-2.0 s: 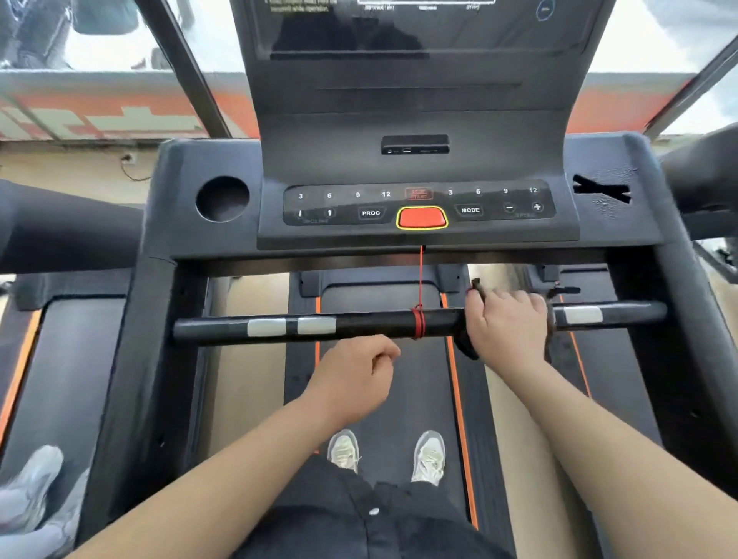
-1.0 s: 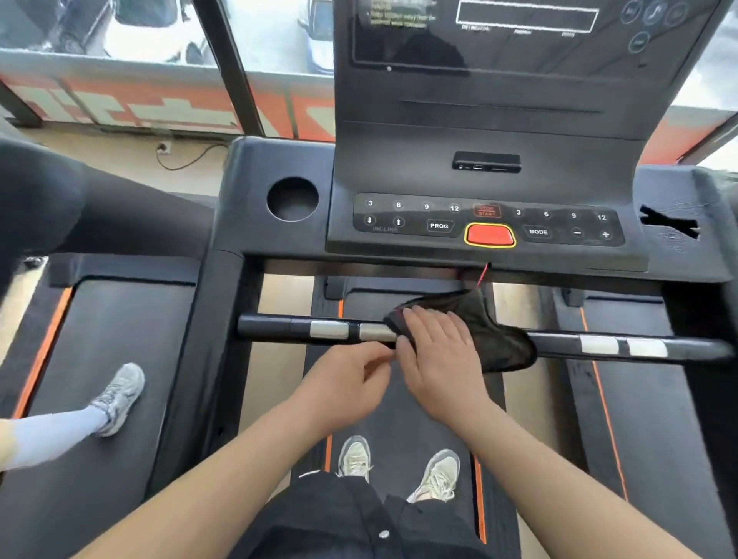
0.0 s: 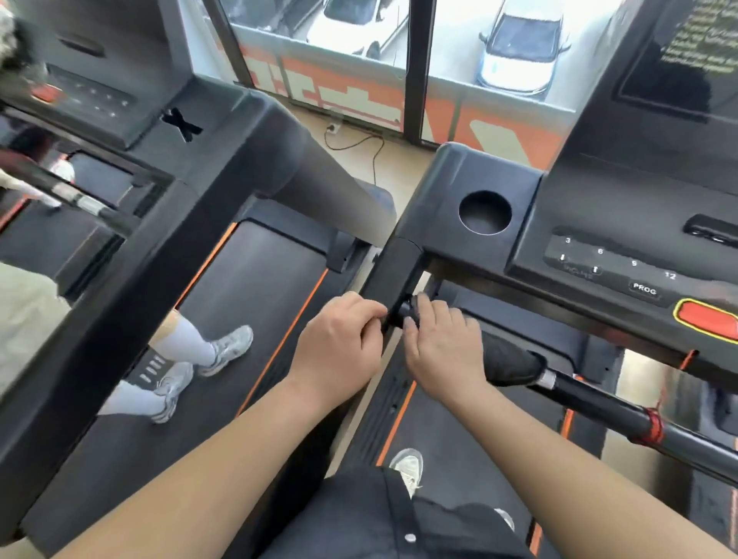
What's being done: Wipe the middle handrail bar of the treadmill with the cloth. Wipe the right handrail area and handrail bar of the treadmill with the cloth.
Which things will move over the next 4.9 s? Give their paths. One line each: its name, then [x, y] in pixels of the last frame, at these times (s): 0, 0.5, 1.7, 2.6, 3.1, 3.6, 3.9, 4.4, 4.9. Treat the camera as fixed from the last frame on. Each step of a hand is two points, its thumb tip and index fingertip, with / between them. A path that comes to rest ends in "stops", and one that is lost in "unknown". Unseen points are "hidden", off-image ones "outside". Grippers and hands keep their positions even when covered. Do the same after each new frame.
dark gray and maroon cloth: [482, 352] [473, 345] [374, 345] outside outside outside outside outside outside
left hand: [370, 321]/[380, 314] [334, 321]/[345, 311] [211, 518]/[226, 486] outside outside outside outside outside outside
right hand: [410, 324]/[424, 308] [409, 305]/[413, 294] [303, 392]/[298, 365] [466, 515]/[462, 549] outside outside outside outside outside

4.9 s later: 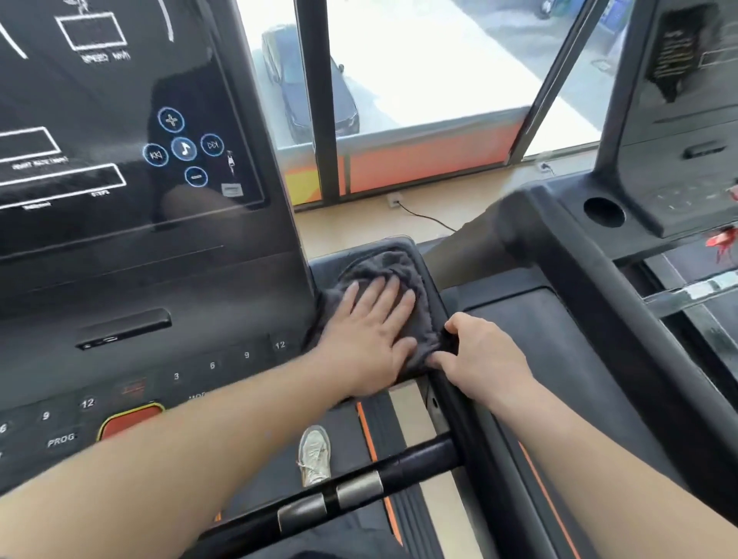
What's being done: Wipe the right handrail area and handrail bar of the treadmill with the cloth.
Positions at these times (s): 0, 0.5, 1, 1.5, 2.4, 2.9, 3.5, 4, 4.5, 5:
dark gray and maroon cloth: [378, 309] [365, 283] [363, 289] [362, 321] [360, 290] [406, 320] [472, 377] [480, 434] [441, 387] [507, 547]
left hand: [411, 330]/[404, 283] [400, 300]/[396, 258] [398, 308]/[386, 262] [395, 357]/[388, 311] [394, 288]/[372, 245] [450, 341]/[452, 303] [502, 394]/[480, 393] [485, 467]/[493, 447] [364, 445]/[363, 461] [413, 488]/[416, 479]
right hand: [428, 351]/[448, 325] [429, 353]/[448, 323] [427, 356]/[449, 325] [428, 352]/[449, 325] [429, 352]/[449, 324] [488, 389]/[491, 379] [585, 493]/[564, 480] [531, 468]/[517, 427] [424, 370]/[463, 328] [497, 558]/[540, 496]

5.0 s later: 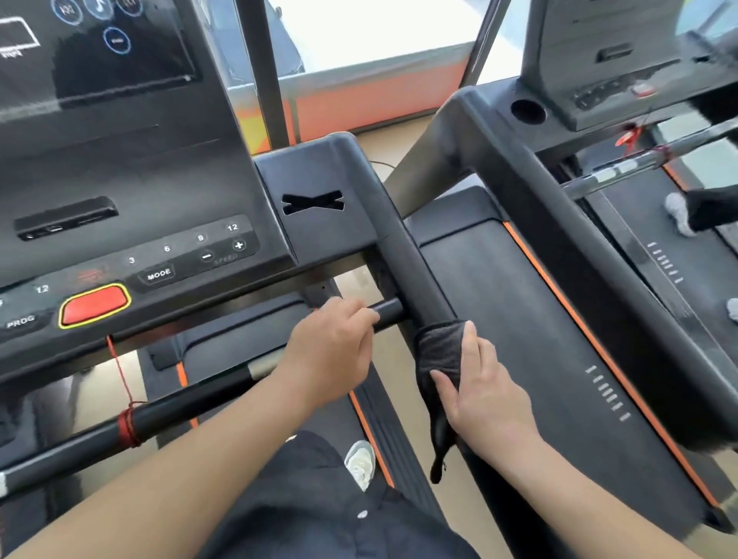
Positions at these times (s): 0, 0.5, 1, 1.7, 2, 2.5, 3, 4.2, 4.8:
dark gray and maroon cloth: [445, 369] [465, 397] [526, 501] outside [497, 463] [425, 319] [541, 533] [523, 499] [524, 486]
left hand: [364, 327]/[368, 326] [412, 401]/[412, 365] [456, 475]/[451, 448] [489, 537]/[489, 509] [447, 470]/[447, 451] [385, 406]/[393, 395] outside/[533, 521] [585, 506]/[544, 496] [569, 505]/[555, 487]
right hand: [436, 374]/[471, 330] [457, 417]/[490, 367] [525, 491]/[529, 431] outside/[593, 541] [490, 470]/[520, 418] [416, 303]/[440, 270] [533, 546]/[547, 474] outside outside

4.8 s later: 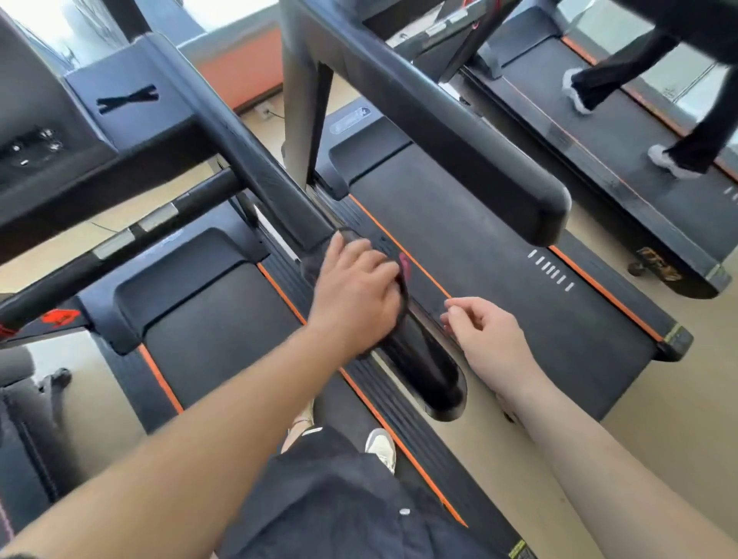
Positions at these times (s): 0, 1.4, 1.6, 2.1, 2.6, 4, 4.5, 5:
dark gray and maroon cloth: [355, 282] [144, 68] [134, 92] [166, 100] [233, 172] [313, 254] [601, 474] [702, 321]
left hand: [390, 284]/[387, 280] [138, 46]/[118, 29] [157, 82]/[136, 66] [189, 89]/[199, 72] [287, 179]/[298, 189] [374, 271]/[384, 272] [579, 415]/[596, 437] [691, 296]/[700, 274]
right hand: [453, 312]/[442, 310] [189, 106]/[195, 94] [210, 105]/[213, 98] [251, 117]/[251, 105] [300, 159]/[293, 150] [442, 294]/[430, 277] [646, 458]/[610, 477] outside/[716, 290]

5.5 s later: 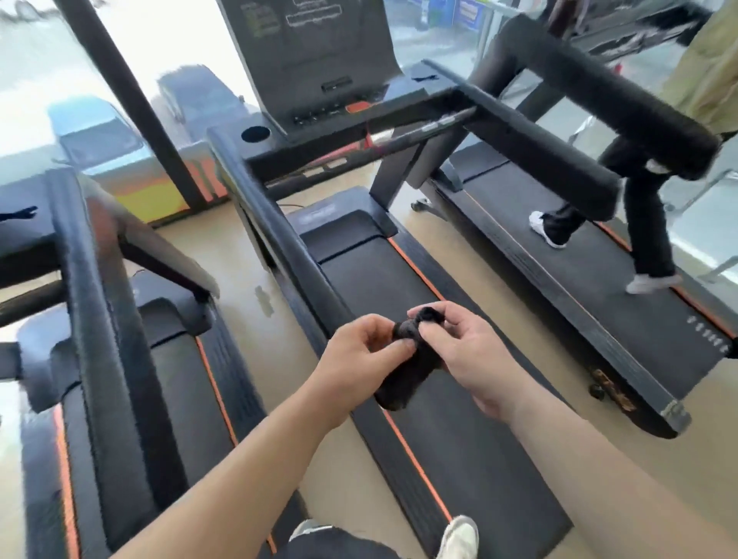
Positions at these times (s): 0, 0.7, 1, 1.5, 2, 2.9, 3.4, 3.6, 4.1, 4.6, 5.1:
dark gray and maroon cloth: [411, 357] [354, 298] [332, 302] [320, 287] [318, 288] [288, 242] [265, 203] [261, 196] [254, 182] stops
left hand: [413, 346]/[402, 348] [327, 277]/[316, 285] [292, 275]/[282, 282] [337, 280]/[293, 287] [343, 288]/[308, 284] [296, 237]/[264, 240] [275, 201]/[247, 201] [272, 197]/[247, 191] [261, 182]/[236, 177] [268, 187]/[241, 178] [280, 194]/[253, 182]
right hand: [421, 326]/[409, 319] [374, 264]/[345, 264] [328, 263]/[349, 251] [320, 246]/[319, 248] [326, 232]/[322, 234] [296, 184]/[288, 185] [298, 180]/[305, 167] [297, 182]/[301, 174] stops

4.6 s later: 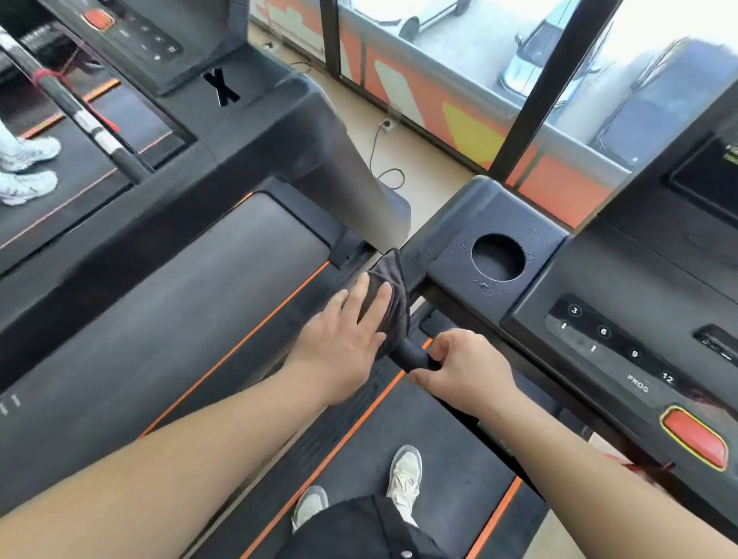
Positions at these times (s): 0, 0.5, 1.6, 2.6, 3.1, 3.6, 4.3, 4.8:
dark gray and maroon cloth: [378, 302] [367, 310] [356, 311] [295, 386] [197, 493] outside outside [239, 427]
left hand: [379, 330]/[377, 283] [371, 356]/[371, 307] [365, 334]/[358, 291] [182, 450]/[221, 423] outside/[93, 539] outside/[49, 548] outside outside/[57, 529]
right hand: [412, 370]/[438, 364] [413, 371]/[435, 363] [414, 371]/[434, 367] [266, 380]/[284, 352] [163, 463]/[206, 456] outside/[106, 552] outside [202, 430]/[234, 424]

